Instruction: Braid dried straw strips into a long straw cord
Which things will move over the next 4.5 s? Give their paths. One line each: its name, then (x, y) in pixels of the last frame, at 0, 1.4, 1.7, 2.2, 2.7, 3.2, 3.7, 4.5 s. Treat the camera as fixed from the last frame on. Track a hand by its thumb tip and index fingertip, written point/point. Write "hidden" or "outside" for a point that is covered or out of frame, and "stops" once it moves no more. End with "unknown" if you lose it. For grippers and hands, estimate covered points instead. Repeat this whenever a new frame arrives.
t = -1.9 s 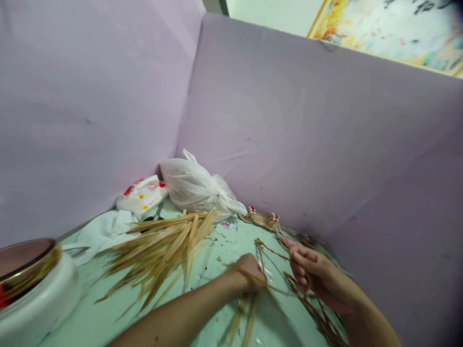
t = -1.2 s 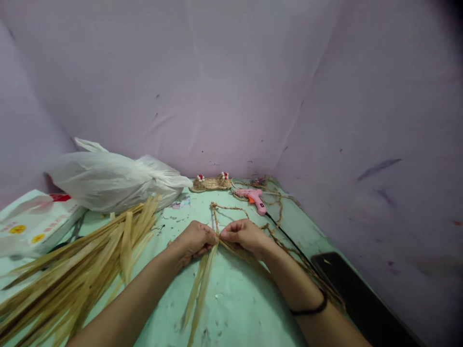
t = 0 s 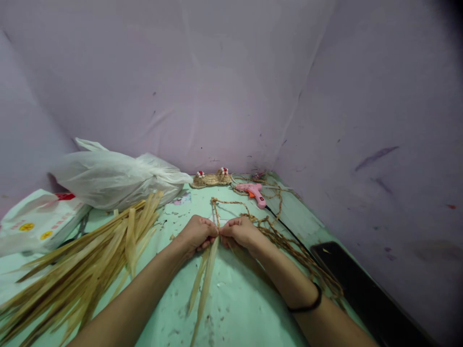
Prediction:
left hand: (217, 234)/(217, 237) (223, 234)/(219, 237) (223, 234)/(219, 238) (214, 240)/(214, 244) (227, 245)/(223, 249) (219, 235)/(219, 237) (216, 235)/(217, 238) (219, 236)/(217, 243)

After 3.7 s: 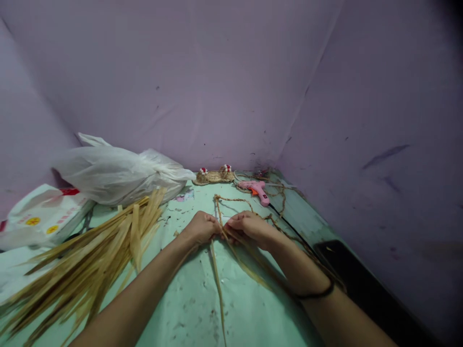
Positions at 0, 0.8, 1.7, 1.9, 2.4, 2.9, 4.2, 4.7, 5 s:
braided straw cord: (221, 224) (221, 226) (223, 216) (224, 226) (223, 227) (225, 228) (221, 229) (226, 229) (225, 232)
left hand: (220, 232)/(221, 235) (223, 233)/(220, 239) (229, 230)/(225, 239) (222, 225)/(226, 231) (223, 236)/(224, 240) (224, 237)/(225, 241) (221, 244)/(220, 248) (226, 233)/(224, 238) (223, 234)/(227, 236)
right hand: (226, 226)/(227, 236) (223, 232)/(229, 236) (230, 234)/(229, 235) (229, 232)/(229, 233) (228, 237)/(227, 236) (233, 238)/(235, 242) (226, 238)/(224, 239) (228, 237)/(231, 240) (228, 238)/(231, 241)

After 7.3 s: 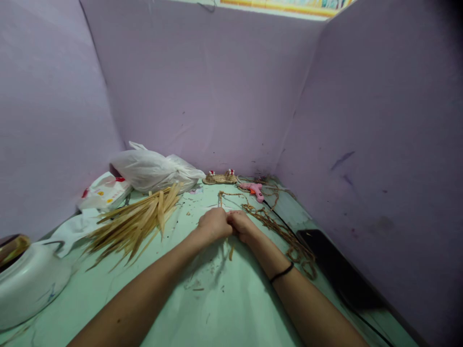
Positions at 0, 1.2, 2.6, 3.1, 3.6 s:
braided straw cord: (221, 205) (221, 216) stops

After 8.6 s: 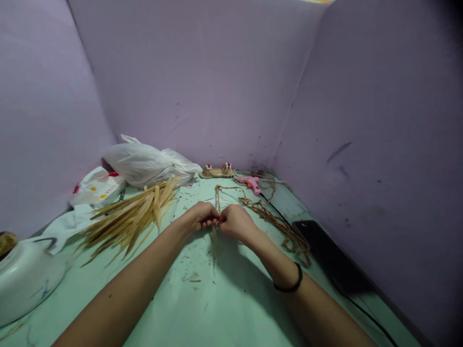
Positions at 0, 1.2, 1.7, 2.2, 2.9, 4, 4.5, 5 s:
single dried straw strip: hidden hidden (155, 201) (244, 253) (256, 228) (239, 234) hidden hidden
right hand: (219, 224)/(220, 226) (188, 202)/(187, 202) (168, 210)/(170, 209) (237, 236)/(236, 233) (234, 215)/(234, 215) (227, 220)/(226, 223) (226, 224)/(225, 223) (223, 225)/(223, 221)

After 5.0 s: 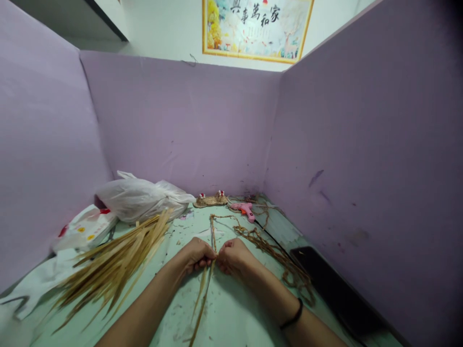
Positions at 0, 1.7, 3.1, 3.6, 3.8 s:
braided straw cord: (215, 252) (216, 250) (217, 246) (216, 240) (218, 247)
left hand: (213, 258)/(210, 262) (218, 256)/(218, 259) (218, 254)/(218, 259) (221, 263)/(219, 262) unknown

